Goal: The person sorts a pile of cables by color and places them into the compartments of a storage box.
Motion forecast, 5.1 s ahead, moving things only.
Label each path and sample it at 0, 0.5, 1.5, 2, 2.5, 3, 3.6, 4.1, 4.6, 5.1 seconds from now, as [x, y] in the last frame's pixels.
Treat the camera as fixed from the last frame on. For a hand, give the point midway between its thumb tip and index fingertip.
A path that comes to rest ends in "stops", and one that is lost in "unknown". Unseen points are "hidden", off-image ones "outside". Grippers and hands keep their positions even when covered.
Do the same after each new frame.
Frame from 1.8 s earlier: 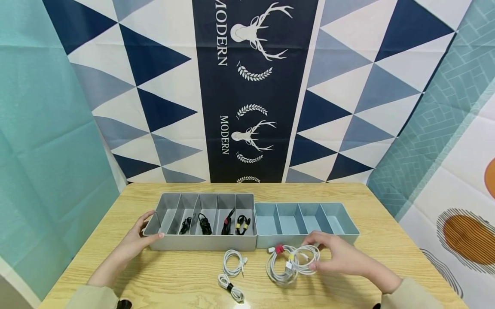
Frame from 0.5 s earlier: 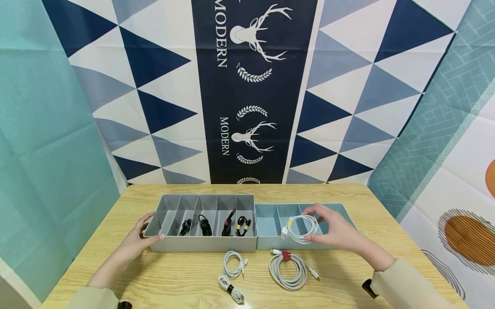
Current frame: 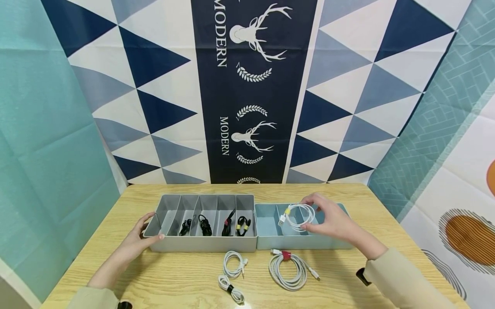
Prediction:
white coiled cable with yellow tie: [299, 217] [293, 211] [283, 209] [279, 213] [274, 216] [271, 218] [270, 219] stops
right hand: [310, 215] [303, 209] [292, 208] [289, 212] [283, 215] [280, 216] [278, 218] [277, 219] [279, 216] [284, 214]

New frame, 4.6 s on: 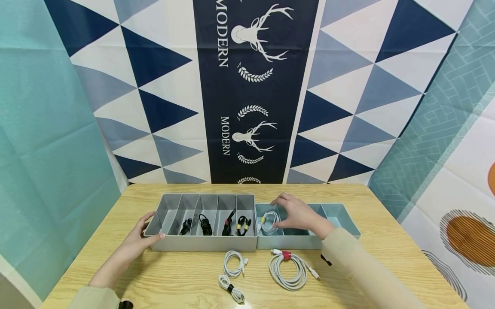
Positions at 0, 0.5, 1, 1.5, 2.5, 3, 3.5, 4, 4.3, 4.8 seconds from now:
right hand: [279, 216] [285, 214] [290, 214] [297, 216] [305, 235] [307, 250] [309, 263] [306, 271] [302, 273] [300, 272]

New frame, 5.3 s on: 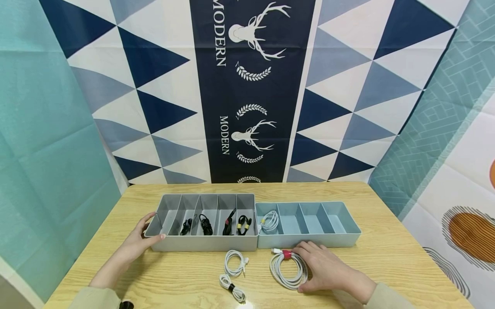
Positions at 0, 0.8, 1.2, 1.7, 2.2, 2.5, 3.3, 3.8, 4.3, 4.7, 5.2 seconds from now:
white coiled cable with red tie: [289, 269] [288, 267] [289, 263] [291, 255] [294, 244] [295, 237] [300, 220] [300, 213] [299, 212] [299, 213] [297, 217]
right hand: [301, 271] [301, 267] [303, 262] [305, 255] [308, 244] [310, 238] [316, 221] [314, 214] stops

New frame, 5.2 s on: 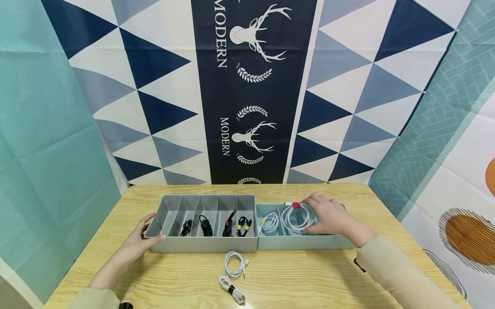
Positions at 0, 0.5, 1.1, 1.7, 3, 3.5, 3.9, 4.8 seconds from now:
right hand: [311, 217] [310, 219] [308, 220] [306, 220] [306, 215] [304, 214] [300, 214] [282, 225]

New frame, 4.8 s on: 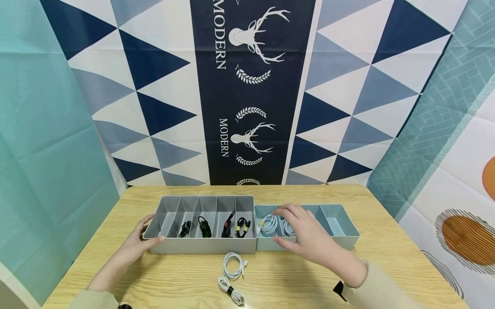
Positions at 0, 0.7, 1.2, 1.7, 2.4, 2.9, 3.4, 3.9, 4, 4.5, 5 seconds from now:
white bundled cable with black tie: [230, 291] [230, 291] [230, 291] [230, 291] [230, 291] [231, 287] [236, 287] [241, 283] [243, 281] [251, 269] [261, 258]
right hand: [280, 226] [265, 246] [255, 262] [248, 278] [241, 290] [248, 288] [255, 283] [257, 278] [258, 276] [266, 265] [276, 254]

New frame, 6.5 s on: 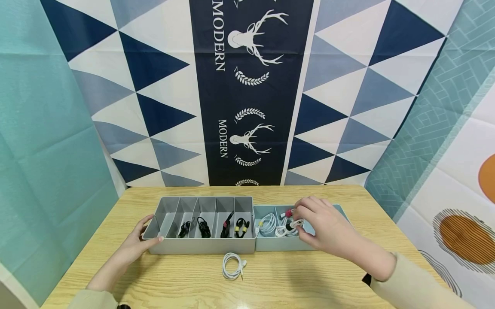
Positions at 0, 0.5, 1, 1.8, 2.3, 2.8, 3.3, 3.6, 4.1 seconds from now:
white bundled cable with black tie: [289, 227] [298, 221] [307, 215] [318, 208] [323, 207] [324, 209] [320, 211] [319, 212] [316, 217]
right hand: [305, 224] [315, 218] [325, 213] [337, 206] [341, 205] [341, 207] [336, 209] [333, 211] [329, 214]

